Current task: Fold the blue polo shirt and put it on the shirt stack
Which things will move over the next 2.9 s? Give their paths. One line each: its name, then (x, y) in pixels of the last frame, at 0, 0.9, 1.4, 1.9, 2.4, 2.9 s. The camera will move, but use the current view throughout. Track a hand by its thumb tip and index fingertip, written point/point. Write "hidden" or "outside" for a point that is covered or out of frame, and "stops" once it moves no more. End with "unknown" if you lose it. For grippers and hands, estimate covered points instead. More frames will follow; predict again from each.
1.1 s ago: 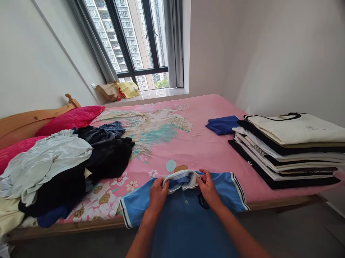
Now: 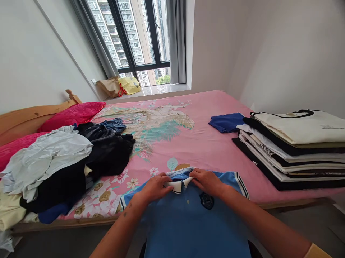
light blue polo shirt: (191, 224) (186, 210) (185, 205) (186, 205) (187, 210) (189, 213)
left hand: (171, 185)/(172, 183) (160, 165)/(161, 166) (162, 176)/(163, 178) (160, 173)/(164, 169) (168, 170)/(170, 169) (145, 191)/(143, 187)
right hand: (193, 179)/(190, 180) (196, 160)/(195, 162) (194, 163)/(192, 164) (193, 158)/(192, 157) (193, 164)/(192, 164) (215, 169)/(213, 167)

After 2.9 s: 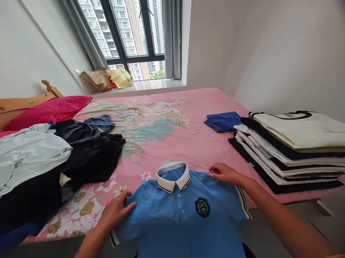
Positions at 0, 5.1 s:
light blue polo shirt: (184, 226) (188, 197)
right hand: (212, 174)/(210, 171) (143, 172)/(144, 172)

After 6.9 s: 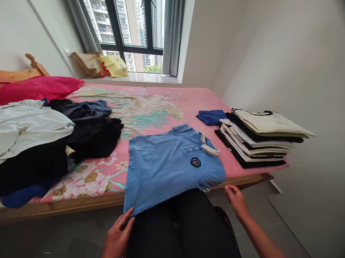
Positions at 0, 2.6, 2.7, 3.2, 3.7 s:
light blue polo shirt: (168, 165) (175, 151) (174, 160) stops
left hand: (134, 218)/(134, 209) (113, 116)/(109, 112) (118, 129)/(112, 125) (134, 198)/(133, 195) (135, 194)/(135, 196)
right hand: (224, 185)/(225, 186) (232, 98)/(225, 100) (229, 116)/(225, 116) (218, 188)/(218, 183) (221, 179)/(220, 183)

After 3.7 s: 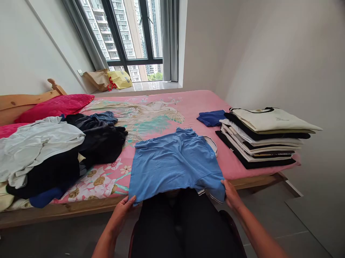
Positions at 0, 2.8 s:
left hand: (137, 196)/(137, 197) (133, 187)/(128, 193)

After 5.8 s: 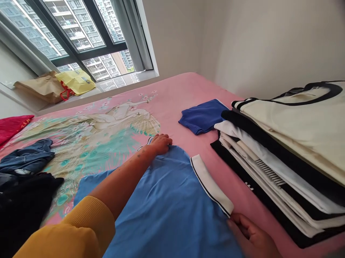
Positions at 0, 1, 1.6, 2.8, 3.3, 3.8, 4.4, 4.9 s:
light blue polo shirt: (162, 211) (136, 236) outside outside outside outside outside outside
left hand: (167, 148)/(172, 146) (193, 201)/(199, 193) (222, 242)/(221, 212) outside outside outside outside outside
right hand: (228, 220)/(224, 224) (231, 221)/(229, 225) outside unknown

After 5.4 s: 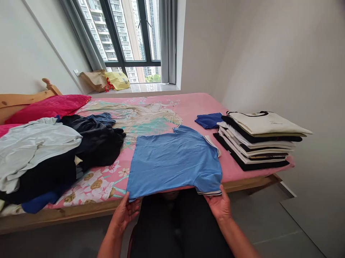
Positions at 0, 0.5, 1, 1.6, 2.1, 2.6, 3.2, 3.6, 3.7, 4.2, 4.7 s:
light blue polo shirt: (172, 161) (175, 161) (176, 159) (172, 148) (174, 149) (169, 148) (171, 148) (171, 157) (171, 158) (169, 155) (171, 154)
left hand: (132, 194)/(135, 198) (133, 195)/(132, 196) (135, 194)/(134, 200) (133, 163)/(131, 166) (136, 167)/(131, 173) (138, 166)/(133, 172) (137, 167)/(131, 173) (131, 177)/(126, 179) (134, 175)/(129, 175) (198, 168)/(200, 157) (190, 148)/(188, 149)
right hand: (218, 185)/(215, 182) (221, 189)/(219, 187) (223, 186)/(220, 188) (215, 148)/(215, 150) (213, 161)/(216, 161) (214, 158)/(214, 156) (214, 152)/(213, 154) (219, 164)/(219, 164) (219, 164)/(219, 162) (212, 170)/(206, 163) (212, 172)/(208, 164)

